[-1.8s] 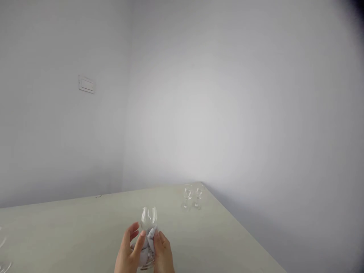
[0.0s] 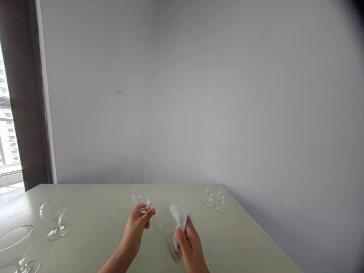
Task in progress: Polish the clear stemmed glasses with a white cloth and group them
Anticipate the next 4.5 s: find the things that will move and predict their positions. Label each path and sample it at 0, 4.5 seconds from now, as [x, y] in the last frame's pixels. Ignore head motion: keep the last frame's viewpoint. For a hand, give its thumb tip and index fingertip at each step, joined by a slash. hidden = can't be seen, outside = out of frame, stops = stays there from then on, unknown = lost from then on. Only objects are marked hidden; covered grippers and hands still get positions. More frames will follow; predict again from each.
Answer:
white polishing cloth: [178, 227] [157, 254]
clear stemmed glass: [146, 209] [233, 204]
clear stemmed glass: [18, 250] [151, 253]
left hand: [155, 207]/[150, 207] [137, 248]/[149, 234]
right hand: [176, 230]/[169, 227] outside/[149, 252]

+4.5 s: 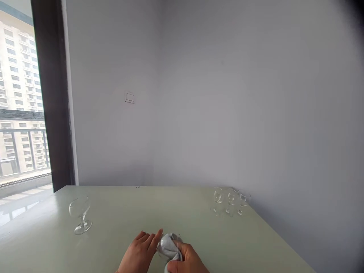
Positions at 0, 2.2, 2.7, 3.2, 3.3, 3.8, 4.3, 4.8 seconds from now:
white polishing cloth: [170, 249] hidden hidden hidden [186, 254] [170, 247] [177, 208] [169, 217]
clear stemmed glass: [165, 246] [175, 267] [177, 266] outside outside [165, 268] [170, 217] [169, 211]
left hand: [151, 243]/[162, 231] [163, 272]/[158, 271] [163, 262]/[166, 253] outside outside outside [170, 219]/[170, 219] [157, 208]/[167, 210]

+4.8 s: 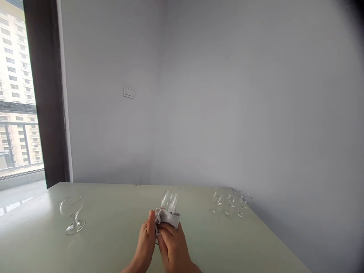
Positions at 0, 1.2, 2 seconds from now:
white polishing cloth: [167, 219] [155, 223] [170, 235]
clear stemmed glass: [167, 212] [144, 215] [142, 211]
left hand: [154, 210]/[165, 211] [155, 211]/[155, 222] [159, 208]/[161, 214]
right hand: [162, 236]/[155, 231] [155, 246]/[146, 235] [175, 212]/[169, 222]

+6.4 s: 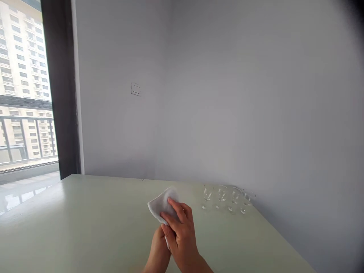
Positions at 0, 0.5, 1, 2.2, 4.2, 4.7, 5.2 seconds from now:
white polishing cloth: [163, 206] [198, 228] [199, 247] [207, 244] hidden hidden outside
clear stemmed glass: [166, 220] [191, 231] [192, 233] [181, 236] outside outside outside
left hand: [174, 221]/[175, 230] [187, 235]/[196, 253] [190, 234]/[187, 256] [167, 241]/[168, 249] outside outside outside
right hand: [171, 222]/[166, 212] [199, 201]/[185, 222] [207, 219]/[200, 238] [218, 224]/[221, 241] unknown

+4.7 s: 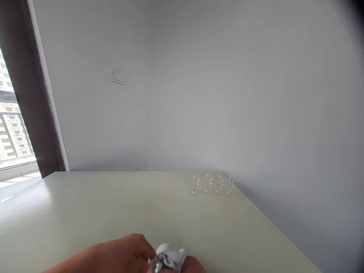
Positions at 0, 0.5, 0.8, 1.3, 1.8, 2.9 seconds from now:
white polishing cloth: hidden [172, 263] [185, 221] [173, 227] [175, 214] [171, 223]
clear stemmed glass: [164, 263] [168, 257] [164, 247] [167, 243] [171, 224] [154, 215]
left hand: [151, 269]/outside [159, 264]/[147, 264] [153, 248]/outside [165, 246]/[156, 265] [164, 234]/[163, 246] [160, 209]/[154, 203]

